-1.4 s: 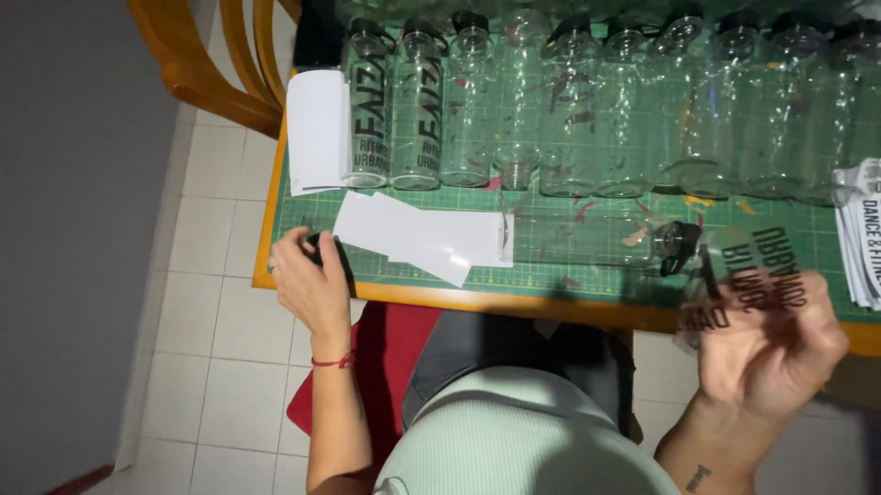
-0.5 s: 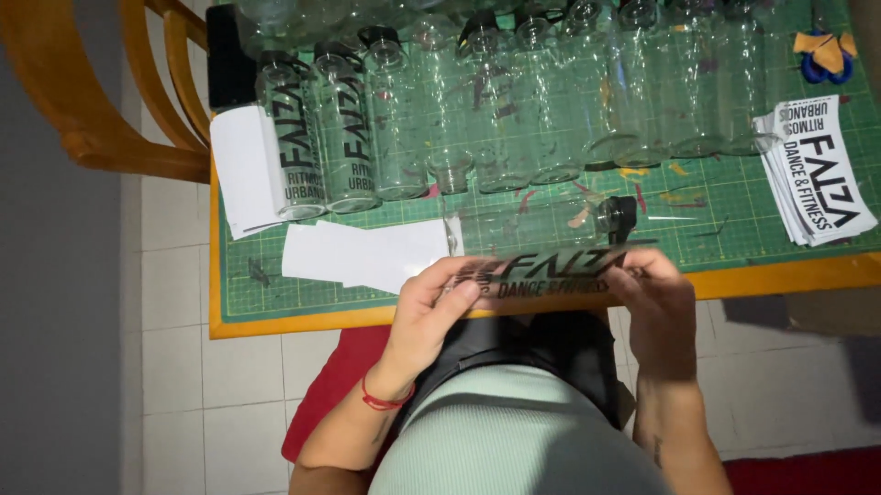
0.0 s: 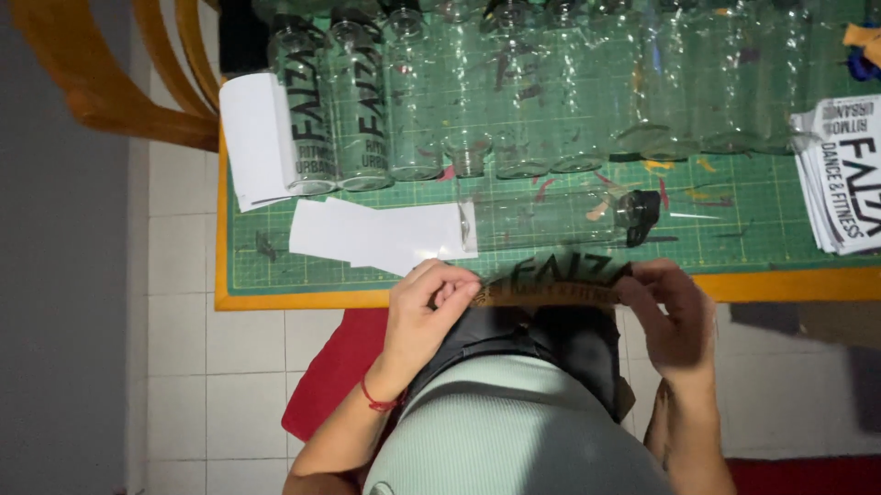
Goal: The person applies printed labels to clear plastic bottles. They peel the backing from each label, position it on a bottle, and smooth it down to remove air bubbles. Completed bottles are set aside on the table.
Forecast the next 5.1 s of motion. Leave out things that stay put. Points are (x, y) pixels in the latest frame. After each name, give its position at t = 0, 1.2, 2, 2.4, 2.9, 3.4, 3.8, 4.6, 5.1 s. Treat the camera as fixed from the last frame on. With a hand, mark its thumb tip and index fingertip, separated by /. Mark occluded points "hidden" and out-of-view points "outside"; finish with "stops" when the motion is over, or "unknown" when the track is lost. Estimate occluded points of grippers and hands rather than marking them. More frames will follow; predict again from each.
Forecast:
clear label with black FAIZA print: (553, 279) (547, 226) stops
left hand: (476, 285)/(474, 279) (468, 220)/(455, 227) (470, 221)/(456, 226) (473, 226)/(458, 228) (472, 226)/(457, 227) (473, 226)/(458, 229) (472, 226)/(457, 229) (469, 220)/(455, 224) (469, 227)/(457, 208)
right hand: (620, 279)/(624, 275) (607, 208)/(625, 221) (605, 209)/(624, 215) (599, 207)/(625, 220) (599, 206)/(625, 221) (598, 207)/(624, 221) (597, 208)/(626, 221) (602, 205)/(629, 212) (610, 210)/(629, 207)

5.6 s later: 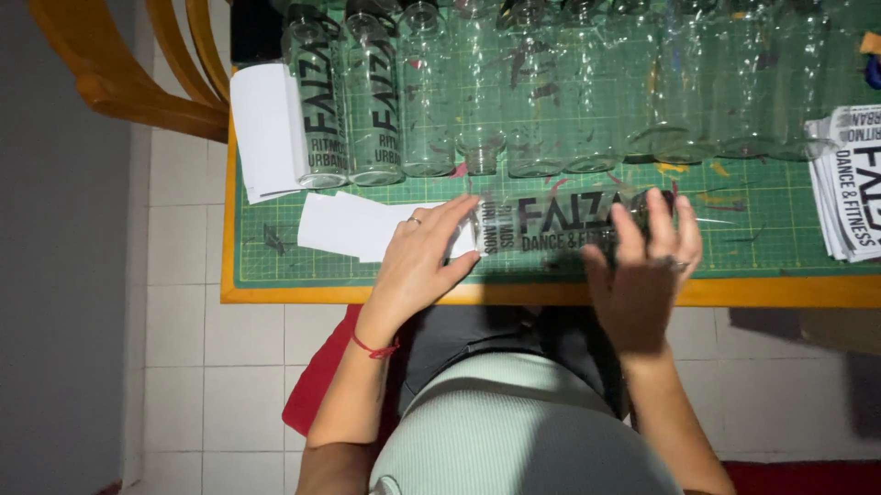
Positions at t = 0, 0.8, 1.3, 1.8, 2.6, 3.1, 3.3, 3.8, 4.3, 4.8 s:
left hand: (476, 258)/(476, 202) (477, 262)/(478, 208) (478, 263)/(472, 202) (476, 262)/(497, 213) (550, 227)/(557, 198) (528, 257)/(542, 191) (510, 261)/(525, 190) (494, 258)/(510, 193) (506, 254)/(515, 189) (570, 232)/(614, 224)
right hand: (589, 246)/(616, 210) (538, 268)/(581, 210) (494, 275)/(523, 211) (564, 257)/(599, 202) (563, 235)/(582, 195) (596, 254)/(604, 186) (596, 253)/(602, 187) (648, 244)/(672, 189) (831, 218)/(867, 205) (854, 228)/(860, 228)

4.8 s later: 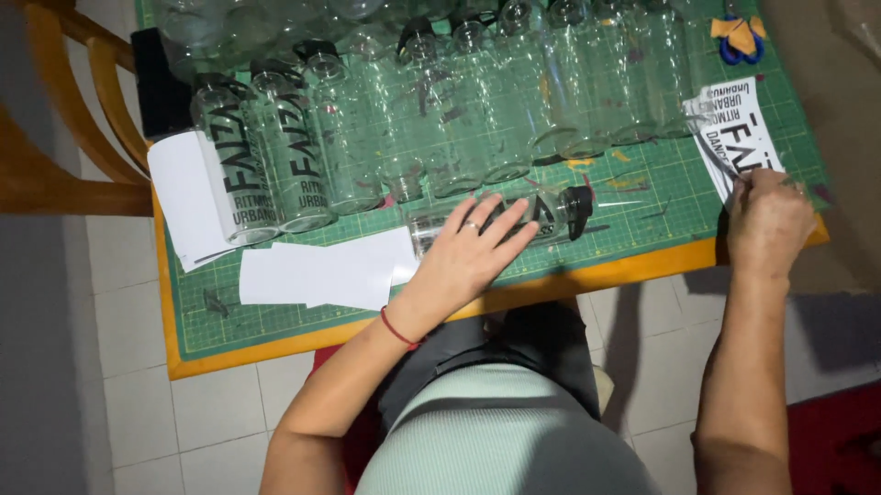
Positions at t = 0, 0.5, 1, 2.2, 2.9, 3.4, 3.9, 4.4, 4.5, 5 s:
clear label with black FAIZA print: (493, 224) (501, 214) (456, 249) (233, 176) (333, 127) (323, 141) (344, 166) stops
clear plastic bottle with black cap: (501, 224) (509, 214) (469, 240) (240, 165) (335, 120) (326, 137) (343, 159) stops
clear plastic bottle with black cap: (340, 129) (340, 129) (340, 129) (366, 133) (510, 183) (497, 193) (516, 198) (550, 290) (526, 255) (501, 233)
left hand: (495, 240)/(530, 225) (464, 242)/(484, 209) (416, 318)/(398, 259) (292, 250)/(211, 205) (352, 177)/(297, 131) (332, 178)/(296, 133) (376, 235)/(321, 154) (426, 321)/(430, 252) (441, 336)/(438, 248) (425, 273)/(425, 220)

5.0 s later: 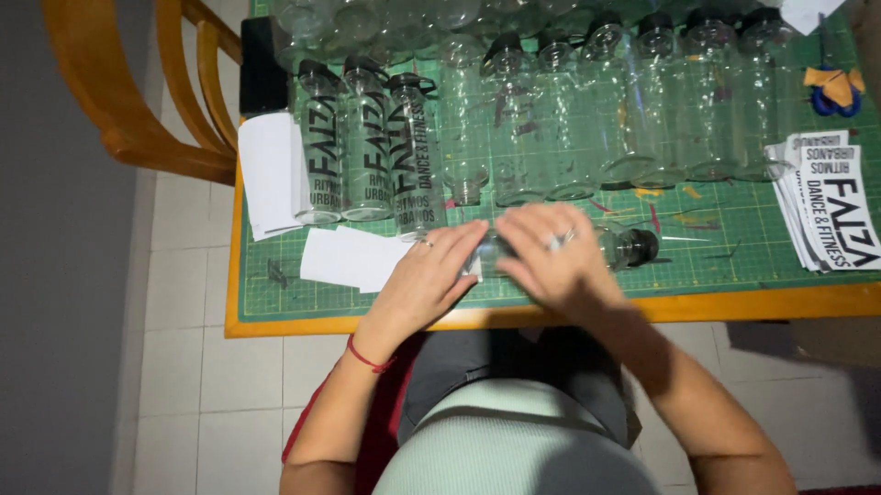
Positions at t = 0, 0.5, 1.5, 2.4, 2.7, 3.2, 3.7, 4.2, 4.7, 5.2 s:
clear plastic bottle with black cap: (562, 250) (555, 253) (573, 234) (565, 243) stops
clear label with black FAIZA print: hidden hidden (826, 193) (594, 281) (624, 279) (634, 292) (636, 282) (636, 280) (638, 276) (644, 273)
left hand: (478, 278)/(488, 227) (476, 275)/(491, 239) (499, 282)/(504, 246) (570, 275)/(574, 265) (607, 315)/(611, 287) (611, 368)/(617, 280) (608, 377)/(615, 276) (605, 377)/(613, 274) (607, 372)/(616, 274) (600, 372)/(616, 287)
right hand: (492, 265)/(496, 221) (473, 212)/(451, 166) (832, 261)/(841, 238) (593, 342)/(595, 315) (594, 318)/(595, 293) (602, 307)/(615, 294) (606, 304)/(613, 298) (601, 297)/(613, 294) (598, 301)/(610, 295) (612, 299)/(621, 290)

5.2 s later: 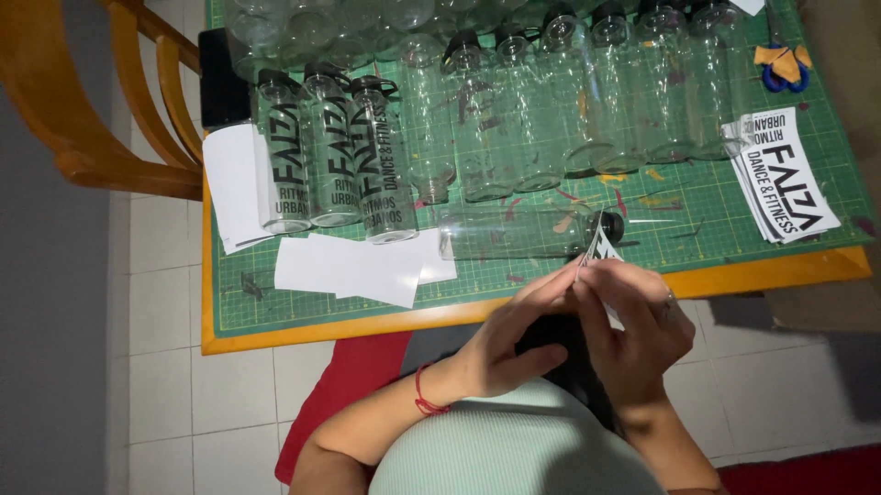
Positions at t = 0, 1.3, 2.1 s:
clear label with black FAIZA print: (599, 253) (586, 261) (697, 276)
left hand: (564, 352)/(572, 268) (558, 304)/(561, 281) (480, 239)/(483, 243)
right hand: (571, 280)/(579, 271) (559, 287)/(566, 291) (790, 291)/(763, 265)

